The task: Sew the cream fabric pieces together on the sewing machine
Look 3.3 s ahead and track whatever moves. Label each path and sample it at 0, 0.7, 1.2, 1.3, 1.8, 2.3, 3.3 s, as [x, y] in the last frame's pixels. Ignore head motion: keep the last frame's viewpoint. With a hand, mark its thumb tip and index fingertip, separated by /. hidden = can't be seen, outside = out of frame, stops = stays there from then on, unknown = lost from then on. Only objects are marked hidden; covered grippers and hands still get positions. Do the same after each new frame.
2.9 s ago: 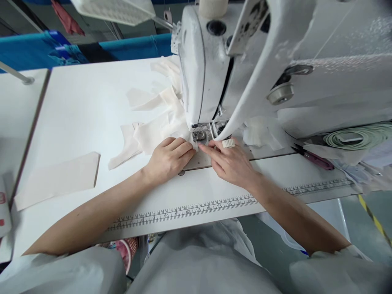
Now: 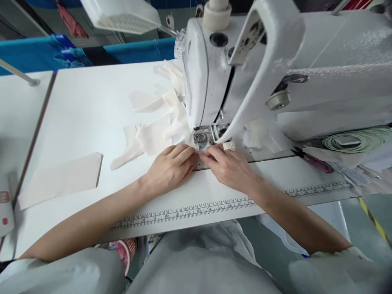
cream fabric piece with seam: [158, 136] [157, 139] [157, 139] [157, 139] [158, 134] [156, 132] [151, 130]
left hand: [193, 164]/[196, 159] [195, 169]/[197, 159] [194, 165]/[197, 153] [193, 163]/[196, 150] [191, 157]/[195, 147] [192, 156]/[195, 144] [174, 135]/[178, 125]
right hand: [212, 158]/[199, 154] [211, 159]/[199, 153] [210, 155]/[198, 148] [210, 154]/[198, 146] [211, 151]/[204, 144] [208, 138]/[214, 143] [214, 145]/[211, 146]

